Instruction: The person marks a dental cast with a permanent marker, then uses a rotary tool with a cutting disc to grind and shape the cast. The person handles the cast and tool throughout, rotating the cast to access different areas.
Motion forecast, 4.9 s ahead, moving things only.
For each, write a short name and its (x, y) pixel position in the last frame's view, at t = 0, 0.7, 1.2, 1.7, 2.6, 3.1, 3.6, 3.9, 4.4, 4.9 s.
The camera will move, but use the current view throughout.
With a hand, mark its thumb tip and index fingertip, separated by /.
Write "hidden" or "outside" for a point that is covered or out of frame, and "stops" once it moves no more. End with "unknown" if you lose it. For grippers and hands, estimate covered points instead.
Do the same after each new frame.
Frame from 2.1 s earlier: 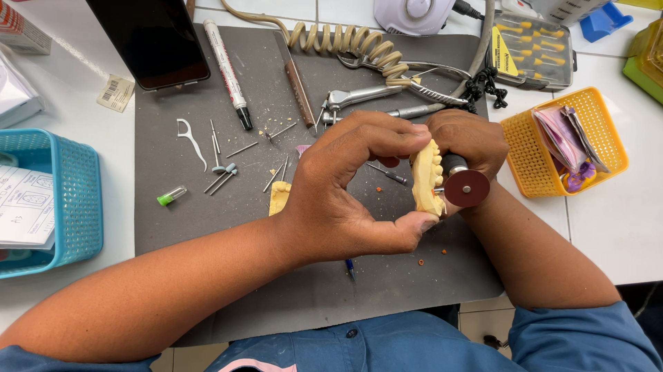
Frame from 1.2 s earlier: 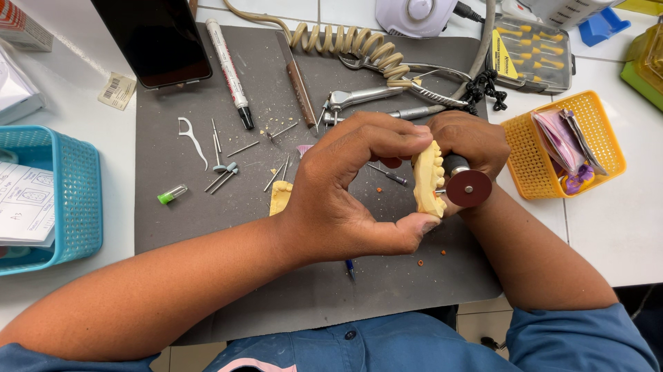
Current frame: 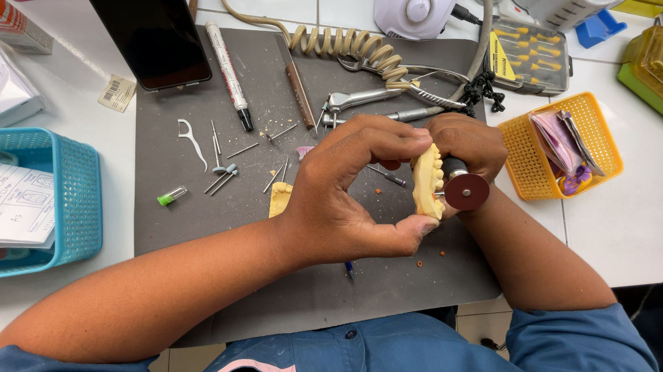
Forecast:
yellow dental cast with metal pins: (427, 182) (427, 183) (427, 183) (426, 183) (425, 183) (426, 183) (417, 170) (403, 156) (394, 137) (429, 97)
rotary handpiece with red cutting disc: (459, 180) (459, 180) (459, 181) (459, 180) (457, 181) (458, 181) (449, 169) (434, 158) (421, 147) (451, 101)
left hand: (425, 224)/(416, 156) (424, 224)/(417, 159) (423, 224)/(418, 158) (423, 223)/(417, 157) (422, 226)/(417, 155) (421, 225)/(418, 156) (417, 212)/(409, 140) (403, 198)/(394, 126) (395, 177)/(384, 108) (430, 141)/(418, 62)
right hand: (418, 203)/(430, 161) (418, 203)/(429, 162) (420, 197)/(427, 163) (418, 203)/(427, 161) (421, 200)/(430, 162) (420, 200)/(431, 161) (401, 181)/(426, 156) (390, 177)/(421, 153) (387, 167)/(412, 147) (413, 129)/(431, 124)

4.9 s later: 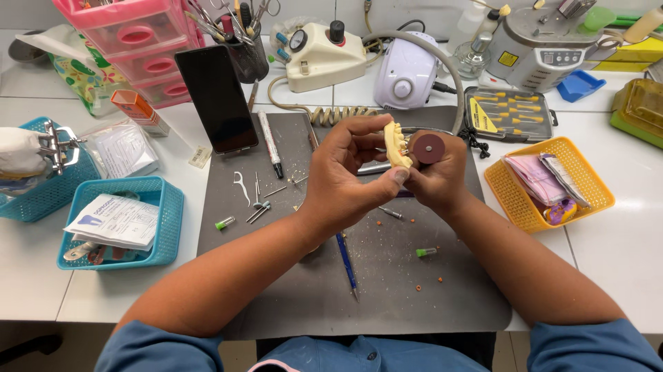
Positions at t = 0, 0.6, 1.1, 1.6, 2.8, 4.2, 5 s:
yellow dental cast with metal pins: (396, 146) (397, 202) (401, 199) (402, 186) (402, 189) stops
rotary handpiece with red cutting disc: (427, 150) (434, 205) (440, 210) (435, 196) stops
left hand: (399, 176)/(386, 124) (404, 243)/(384, 179) (405, 237)/(387, 176) (406, 222)/(392, 164) (404, 223)/(395, 166) (406, 228)/(397, 171) (405, 229)/(397, 171)
right hand: (395, 171)/(418, 169) (397, 228)/(421, 203) (404, 224)/(432, 207) (397, 210)/(424, 193) stops

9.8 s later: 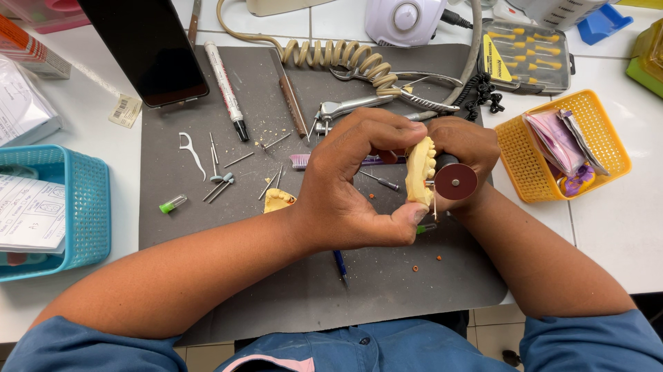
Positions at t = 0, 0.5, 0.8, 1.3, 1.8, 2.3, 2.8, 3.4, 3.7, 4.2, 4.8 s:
yellow dental cast with metal pins: (420, 173) (420, 172) (418, 172) (418, 172) (419, 173) (419, 174) (419, 173) (418, 172) (401, 152) (386, 147) (400, 148)
rotary handpiece with red cutting disc: (451, 170) (451, 170) (450, 169) (451, 171) (450, 171) (450, 171) (450, 171) (450, 170) (455, 163) (459, 179) (478, 171)
left hand: (417, 213)/(412, 145) (416, 211)/(412, 145) (417, 211)/(410, 143) (415, 213)/(410, 142) (417, 213)/(411, 145) (415, 211)/(411, 145) (414, 211)/(409, 146) (414, 211)/(410, 145) (409, 192)/(380, 125) (404, 183)/(357, 130) (399, 172)/(380, 124)
right hand: (405, 194)/(422, 158) (403, 182)/(423, 157) (402, 182)/(423, 157) (400, 186)/(424, 161) (402, 191)/(423, 160) (400, 186)/(422, 158) (400, 189)/(419, 156) (402, 188)/(422, 157) (405, 183)/(434, 159) (410, 193)/(406, 147) (421, 171)/(420, 142)

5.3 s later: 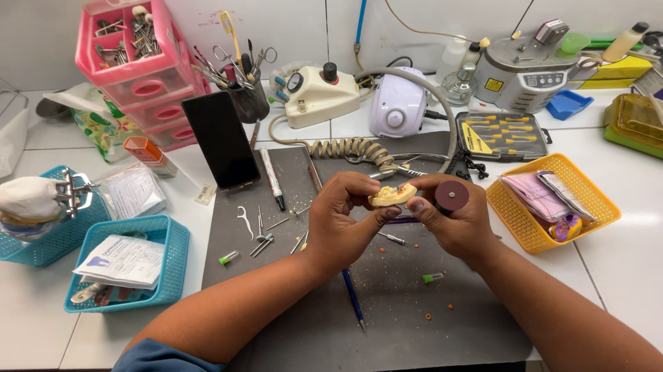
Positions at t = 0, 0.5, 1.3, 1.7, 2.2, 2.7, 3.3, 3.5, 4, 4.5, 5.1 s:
rotary handpiece with red cutting disc: (449, 199) (448, 199) (448, 204) (458, 220) (454, 232) (448, 229) (447, 227) (444, 231) (434, 199) stops
left hand: (392, 213)/(376, 188) (394, 212)/(377, 189) (395, 216)/(379, 191) (397, 222)/(379, 192) (399, 229)/(382, 183) (396, 225)/(381, 186) (391, 218)/(382, 177) (390, 219)/(382, 173) (391, 218)/(382, 174) (388, 218)/(372, 185) (389, 222)/(362, 193)
right hand: (413, 204)/(412, 188) (414, 204)/(411, 189) (415, 208)/(413, 193) (419, 223)/(421, 204) (414, 235)/(420, 209) (408, 232)/(414, 209) (406, 227)/(409, 206) (403, 230)/(408, 206) (402, 228)/(435, 206) (405, 225)/(440, 215) (409, 227)/(437, 214)

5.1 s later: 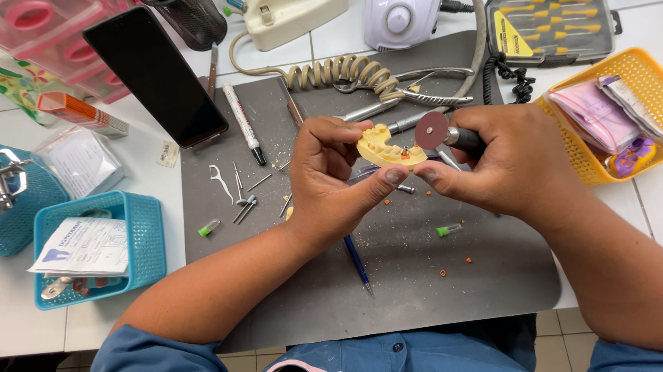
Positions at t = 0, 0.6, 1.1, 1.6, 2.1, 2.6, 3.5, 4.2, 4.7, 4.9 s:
yellow dental cast with metal pins: (386, 150) (390, 164) (394, 163) (392, 162) (394, 162) (394, 160) stops
rotary handpiece with red cutting disc: (456, 136) (459, 153) (464, 153) (459, 153) (462, 151) (462, 149) (463, 147) stops
left hand: (394, 175)/(356, 140) (405, 197)/(366, 155) (403, 197)/(372, 154) (404, 195)/(372, 159) (406, 191)/(375, 158) (408, 189)/(378, 158) (408, 184)/(377, 155) stops
right hand: (420, 176)/(455, 152) (423, 188)/(464, 155) (424, 187)/(469, 155) (422, 185)/(461, 155) (421, 184)/(465, 154) stops

